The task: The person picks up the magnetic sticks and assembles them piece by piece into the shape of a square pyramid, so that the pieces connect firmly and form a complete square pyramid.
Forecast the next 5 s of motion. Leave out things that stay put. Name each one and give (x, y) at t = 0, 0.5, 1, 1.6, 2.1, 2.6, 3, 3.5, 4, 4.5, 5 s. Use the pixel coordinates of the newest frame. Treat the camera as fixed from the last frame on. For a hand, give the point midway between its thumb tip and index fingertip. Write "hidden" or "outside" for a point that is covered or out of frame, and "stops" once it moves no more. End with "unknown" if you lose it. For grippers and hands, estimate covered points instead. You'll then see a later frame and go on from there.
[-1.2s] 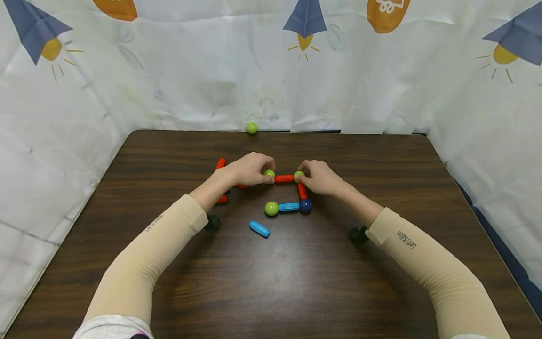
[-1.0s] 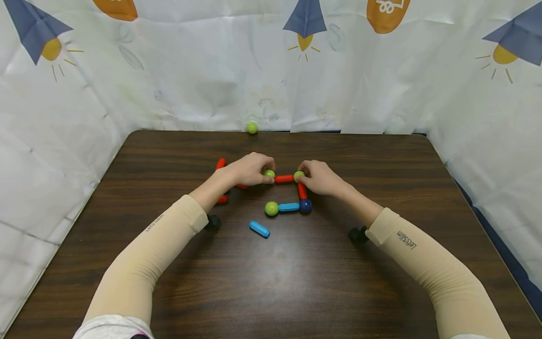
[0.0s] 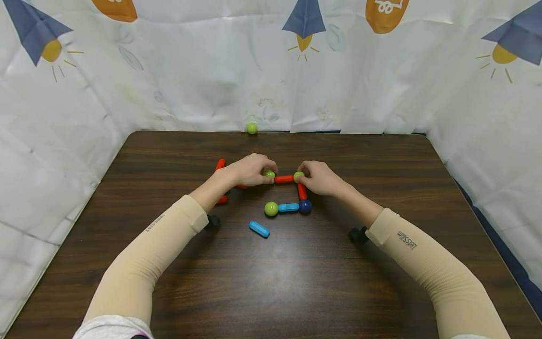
left hand: (267, 179) (267, 180) (267, 181) (268, 179) (268, 178) (266, 177) (255, 169) (239, 160) (237, 161) (234, 178) (230, 187)

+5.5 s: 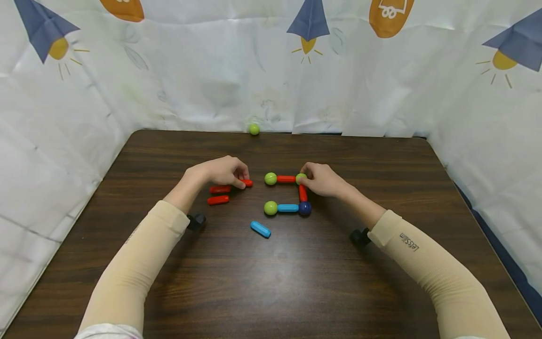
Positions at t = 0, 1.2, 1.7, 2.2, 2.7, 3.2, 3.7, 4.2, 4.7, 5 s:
red magnetic stick: (244, 183) (256, 187) (260, 188) (263, 190) (265, 190) (269, 192) stops
left hand: (235, 186) (250, 187) (254, 187) (256, 189) (259, 189) stops

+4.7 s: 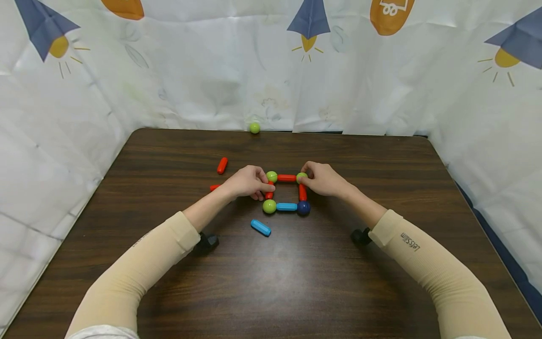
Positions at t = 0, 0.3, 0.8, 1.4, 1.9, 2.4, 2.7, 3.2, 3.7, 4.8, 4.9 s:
red magnetic stick: (270, 190) (270, 190) (270, 190) (269, 190) (270, 190) (270, 190) (270, 190) (270, 188) (274, 187) (280, 177) (281, 177)
right hand: (292, 177) (292, 177) (292, 178) (281, 186) (276, 191) (277, 190) (282, 184) (289, 182) stops

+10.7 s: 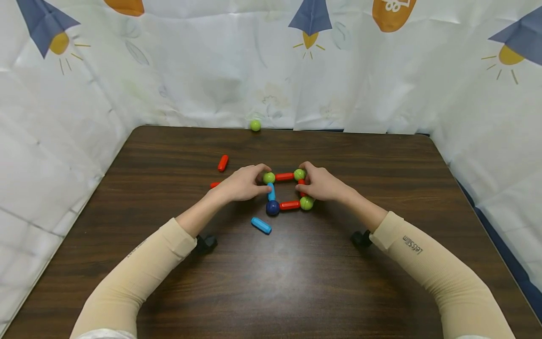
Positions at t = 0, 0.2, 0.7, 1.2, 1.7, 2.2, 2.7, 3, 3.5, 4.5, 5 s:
left hand: (263, 180) (263, 181) (261, 181) (262, 181) (263, 181) (264, 181) (264, 180) (264, 180) (264, 180) (255, 180) (249, 176)

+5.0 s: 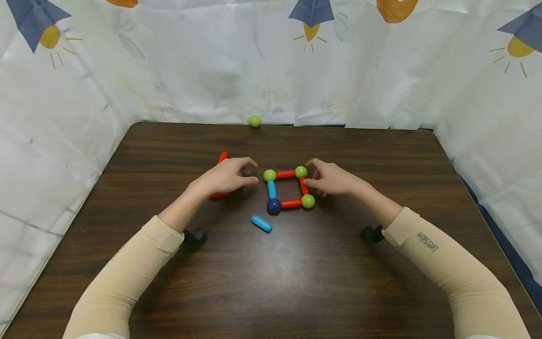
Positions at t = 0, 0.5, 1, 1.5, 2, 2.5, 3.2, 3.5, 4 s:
left hand: (248, 174) (243, 171) (242, 171) (235, 164) (225, 157) (220, 154) (215, 152) (215, 153) unknown
right hand: (297, 175) (304, 174) (306, 176) (314, 169) (324, 158) (328, 155) (328, 156) stops

